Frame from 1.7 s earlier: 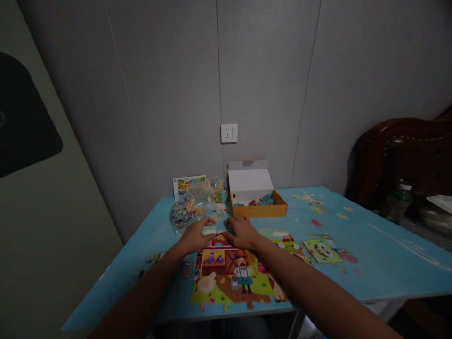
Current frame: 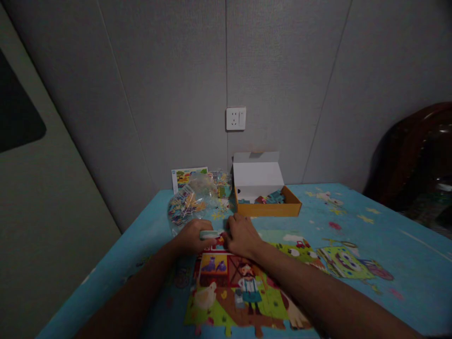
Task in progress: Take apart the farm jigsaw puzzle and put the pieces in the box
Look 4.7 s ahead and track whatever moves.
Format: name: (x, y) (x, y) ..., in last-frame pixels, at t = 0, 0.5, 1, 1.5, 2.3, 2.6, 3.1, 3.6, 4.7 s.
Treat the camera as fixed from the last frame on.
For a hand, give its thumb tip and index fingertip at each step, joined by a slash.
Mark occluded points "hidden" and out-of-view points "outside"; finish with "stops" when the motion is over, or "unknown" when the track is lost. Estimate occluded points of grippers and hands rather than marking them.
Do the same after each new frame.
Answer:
stack of loose puzzle pieces: (213, 235) (218, 223) (219, 221) (220, 219) (226, 224) (226, 221) (226, 227) (232, 231) (233, 231)
left hand: (215, 241)/(207, 243) (211, 215)/(210, 222) (239, 220)/(245, 218) (227, 220)/(226, 222) (232, 226)/(228, 230) (229, 224)/(228, 226) (234, 230)/(228, 235) (236, 234)/(239, 231) (234, 237)/(233, 240)
right hand: (224, 233)/(229, 227) (225, 225)/(222, 219) (233, 206)/(230, 214) (262, 249)/(255, 225) (249, 242)/(244, 234) (237, 223)/(234, 220) (235, 219)/(238, 211) (235, 222)/(230, 209) (290, 252)/(286, 233)

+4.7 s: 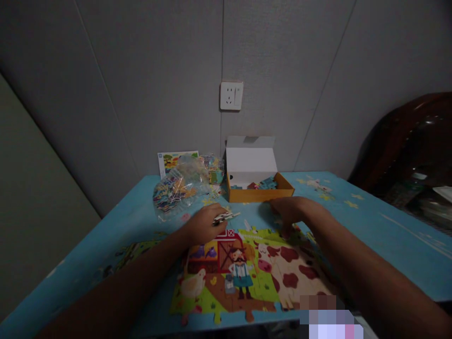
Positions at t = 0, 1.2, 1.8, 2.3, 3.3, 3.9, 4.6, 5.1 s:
farm jigsaw puzzle: (234, 271) (234, 271) (234, 271) (234, 271) (226, 270) (225, 275) (228, 251) (228, 251)
stack of loose puzzle pieces: (225, 218) (225, 219) (227, 219) (218, 210) (221, 213) (219, 212) (225, 227) (222, 223)
left hand: (226, 223)/(225, 226) (227, 223)/(227, 227) (237, 237)/(234, 224) (219, 216)/(219, 218) (220, 221)/(231, 208) (213, 222)/(230, 207) (219, 234)/(237, 227) (222, 229)/(237, 219)
right hand: (282, 236)/(278, 218) (255, 214)/(255, 210) (233, 222)/(242, 218) (243, 237)/(243, 217) (233, 233)/(242, 225) (227, 226)/(239, 227) (238, 209)/(246, 216) (241, 203)/(248, 210)

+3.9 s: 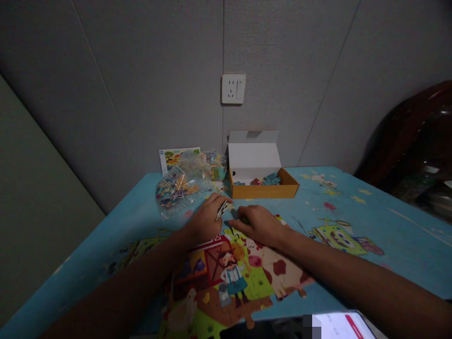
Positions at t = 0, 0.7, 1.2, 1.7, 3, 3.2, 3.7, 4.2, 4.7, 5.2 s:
farm jigsaw puzzle: (229, 273) (231, 249) stops
stack of loose puzzle pieces: (222, 209) (228, 224) (225, 220) (226, 217) (227, 204) (229, 208) (235, 215) (208, 198) (216, 212) (217, 206)
left hand: (215, 219)/(233, 204) (222, 230)/(240, 224) (225, 226)/(240, 216) (224, 223)/(237, 212) (236, 211)/(236, 194) (237, 214)/(239, 200) (247, 223)/(244, 199) (206, 193)/(210, 181) (223, 198)/(228, 190) (223, 202)/(222, 188)
right hand: (230, 223)/(242, 223) (241, 206)/(249, 213) (244, 200)/(251, 207) (251, 226)/(257, 216) (240, 212)/(242, 208) (234, 228)/(232, 205) (246, 196)/(241, 199) (261, 266)/(254, 236) (248, 242)/(250, 236) (238, 223)/(239, 204)

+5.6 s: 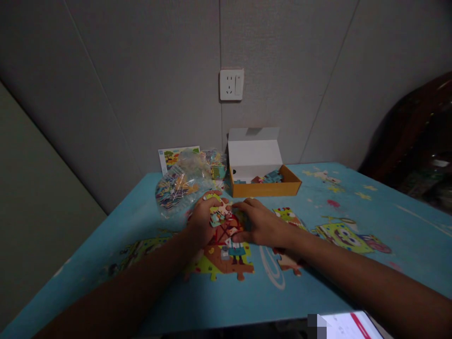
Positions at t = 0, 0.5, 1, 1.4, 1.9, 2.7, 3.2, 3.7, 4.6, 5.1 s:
stack of loose puzzle pieces: (218, 210) (216, 210) (214, 210) (216, 211) (216, 212) (217, 212) (232, 216) (233, 217) (220, 210) (222, 211)
left hand: (222, 205)/(221, 192) (219, 203)/(218, 193) (215, 201)/(214, 192) (218, 200)/(218, 193) (218, 200)/(218, 193) (220, 200)/(219, 194) (244, 214)/(240, 200) (240, 209)/(240, 199) (224, 206)/(222, 192) (225, 200)/(224, 193)
right hand: (233, 241)/(232, 207) (232, 245)/(237, 217) (237, 212)/(241, 213) (240, 221)/(238, 218) (241, 223)/(240, 219) (242, 226)/(243, 227) (246, 191)/(244, 196) (249, 191)/(246, 194) (252, 274)/(249, 245) (255, 269)/(249, 237)

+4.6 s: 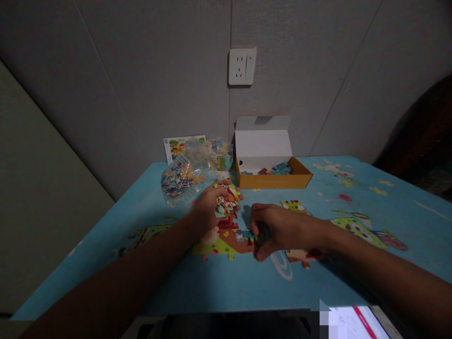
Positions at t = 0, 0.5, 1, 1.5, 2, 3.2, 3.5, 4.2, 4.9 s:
stack of loose puzzle pieces: (227, 201) (228, 202) (227, 201) (237, 204) (235, 205) (234, 203) (244, 206) (242, 207) (240, 207)
cow section of puzzle: (299, 250) (299, 250) (299, 250) (299, 250) (301, 242) (262, 227) (268, 231) (268, 227) (268, 227)
left hand: (231, 196)/(229, 182) (232, 190)/(231, 183) (231, 190)/(232, 183) (248, 206)/(242, 191) (243, 201)/(238, 190) (247, 204)/(243, 185) (255, 210)/(250, 190) unknown
right hand: (259, 263)/(256, 235) (262, 259)/(256, 228) (255, 241)/(253, 224) (276, 235)/(265, 204) (291, 254)/(278, 223) (251, 182)/(257, 198) (256, 179)/(257, 191) (254, 192)/(256, 185) (276, 226)/(268, 198)

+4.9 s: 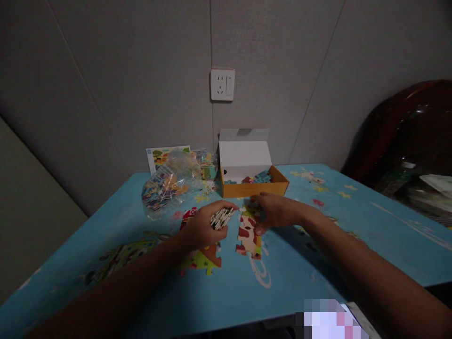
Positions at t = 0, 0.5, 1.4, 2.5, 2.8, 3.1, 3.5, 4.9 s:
stack of loose puzzle pieces: (222, 217) (216, 207) (228, 201) (240, 180) stops
cow section of puzzle: (249, 234) (249, 234) (249, 234) (249, 234) (249, 234) (241, 232) (238, 218) (230, 210)
left hand: (223, 228)/(237, 210) (224, 218)/(222, 195) (224, 194)/(227, 188) (229, 202)/(227, 195) (230, 247)/(230, 217) (229, 251)/(224, 229) (227, 224)/(222, 221) (220, 206)/(226, 206)
right hand: (257, 233)/(251, 206) (243, 206)/(247, 207) (225, 207)/(231, 191) (260, 173)/(255, 167) (245, 223)/(240, 206) (247, 244)/(248, 220) (238, 213)/(241, 206) (229, 222)/(228, 201)

